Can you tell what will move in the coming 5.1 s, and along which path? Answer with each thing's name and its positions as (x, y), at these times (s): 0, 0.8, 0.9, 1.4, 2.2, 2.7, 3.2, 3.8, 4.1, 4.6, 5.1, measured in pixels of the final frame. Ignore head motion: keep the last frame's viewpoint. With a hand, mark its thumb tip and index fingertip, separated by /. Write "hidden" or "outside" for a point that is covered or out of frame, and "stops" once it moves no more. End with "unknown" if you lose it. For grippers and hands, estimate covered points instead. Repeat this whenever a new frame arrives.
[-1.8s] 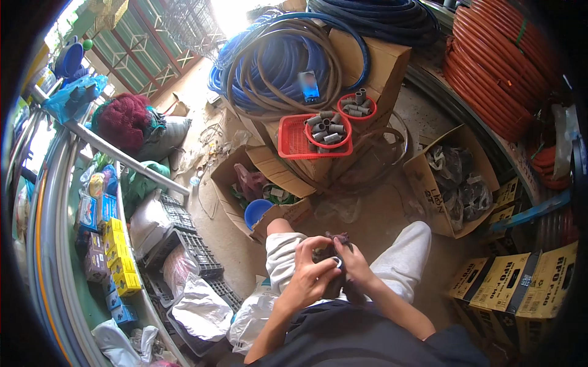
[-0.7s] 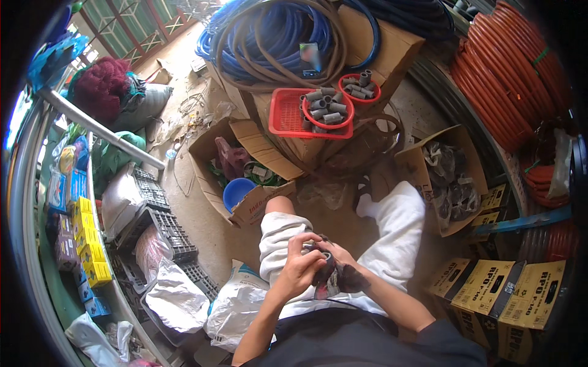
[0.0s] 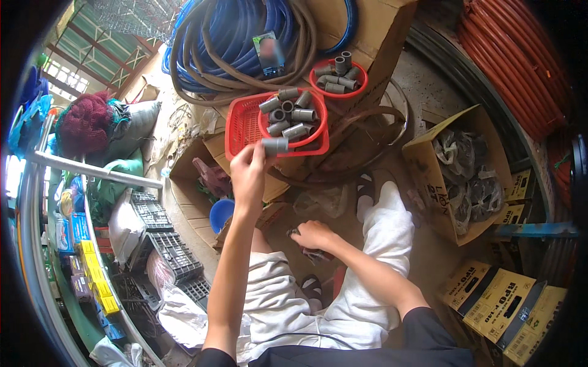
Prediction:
dark patterned rag: (312, 250) (310, 255) (310, 256) (311, 256) (324, 205) (280, 134) (284, 131) (291, 119) (302, 122) (309, 141) (303, 134)
round red basket of pipe fittings: (292, 117) (292, 117) (291, 118) (292, 118) (181, 174) (182, 275) (184, 280) (195, 277) (200, 273) stops
gray PVC pipe fitting: (275, 145) (294, 121) (295, 122) (297, 120) hidden hidden hidden hidden hidden hidden hidden
pile of gray pipe fittings: hidden hidden hidden hidden (286, 126) (279, 124) (264, 128) (259, 129) (268, 126) stops
left hand: (261, 145)/(271, 147) (262, 130)/(258, 128) (266, 127)/(263, 121) (269, 123)/(271, 115) (168, 194)/(168, 185) (179, 291)/(173, 283) (180, 297)/(173, 290) (189, 293)/(183, 285) stops
right hand: (293, 234)/(305, 236) (289, 245)/(301, 241) (290, 246)/(300, 242) (290, 245)/(300, 242) (318, 180)/(314, 181) (274, 111)/(279, 111) (289, 104)/(292, 105) (297, 97)/(300, 95) (306, 95)/(302, 97) (293, 110)/(304, 113) (297, 106)/(294, 116)

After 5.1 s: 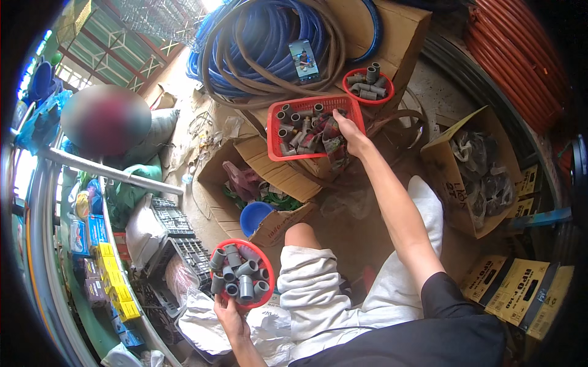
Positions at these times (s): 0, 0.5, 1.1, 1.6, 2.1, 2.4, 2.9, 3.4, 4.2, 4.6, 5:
dark patterned rag: (333, 138) (296, 143) (368, 190) (359, 193) (352, 190) (348, 193) (353, 192) (338, 219) (361, 265) (363, 265) (361, 257)
round red basket of pipe fittings: (243, 273) (248, 278) (307, 154) (327, 124) stops
gray PVC pipe fitting: hidden hidden hidden hidden (279, 135) (272, 136) (271, 139) (322, 238) (351, 252) (359, 251) (355, 245)
pile of gray pipe fittings: (300, 129) (288, 128) (282, 130) stops
left hand: (227, 296)/(221, 287) (238, 297)/(231, 287) (287, 177)/(284, 166) (312, 140)/(307, 134) (295, 142)/(295, 141) (278, 142)/(268, 136) (266, 136)/(262, 136) (313, 229)/(316, 233) (351, 247)/(352, 244) (360, 256)/(358, 252) (357, 248)/(356, 239)
right hand: (327, 111)/(323, 121) (305, 116)/(303, 123) (381, 169)/(367, 173) (365, 167)/(357, 177) (357, 170)/(354, 184) (354, 172)/(354, 183) (353, 171)/(353, 180) (354, 196)/(328, 208) (361, 255)/(353, 252) (364, 250)/(356, 251) (359, 255)/(350, 238)

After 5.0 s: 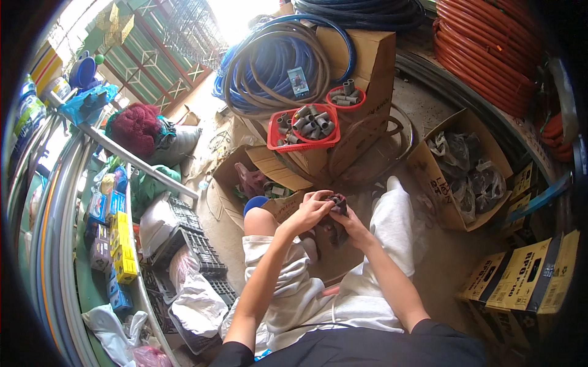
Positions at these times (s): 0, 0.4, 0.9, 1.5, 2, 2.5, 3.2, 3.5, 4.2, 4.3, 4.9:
dark patterned rag: (337, 217) (339, 208) (332, 210) (330, 210) (329, 216) (331, 204) (326, 209) (329, 206) (322, 207) (327, 206) (326, 222)
gray PVC pipe fitting: (331, 204) (331, 204) (326, 195) (322, 194) (321, 201) (325, 194) (321, 198) (324, 205) (313, 208) (310, 204) (317, 209)
left hand: (333, 206)/(335, 204) (332, 208)/(336, 211) (327, 203)/(329, 204) (323, 197)/(327, 201) (315, 194)/(324, 199) (324, 196)/(331, 200) (318, 194)/(323, 197) (317, 195)/(323, 199) (308, 195)/(317, 198) (304, 193)/(314, 195) (314, 196)/(322, 196)
right hand: (334, 211)/(329, 202) (340, 198)/(337, 198) (327, 189)/(322, 196) (329, 191)/(322, 200) (329, 198)/(326, 209) (332, 192)/(323, 203) (324, 199)/(320, 205) (324, 199)/(325, 211) (324, 204)/(328, 205) (328, 209)/(332, 204) (327, 200)/(327, 205)

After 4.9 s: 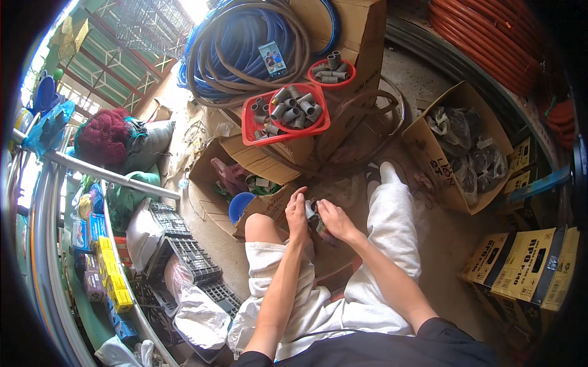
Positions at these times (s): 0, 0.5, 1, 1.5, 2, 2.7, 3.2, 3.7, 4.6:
right hand: (322, 201)/(321, 204) (320, 197)/(320, 204) (314, 206)/(316, 208) (316, 206)/(313, 210) (316, 204)/(315, 212) (320, 198)/(315, 207) (322, 198)/(319, 205) (317, 204)/(312, 215) (320, 198)/(319, 205)

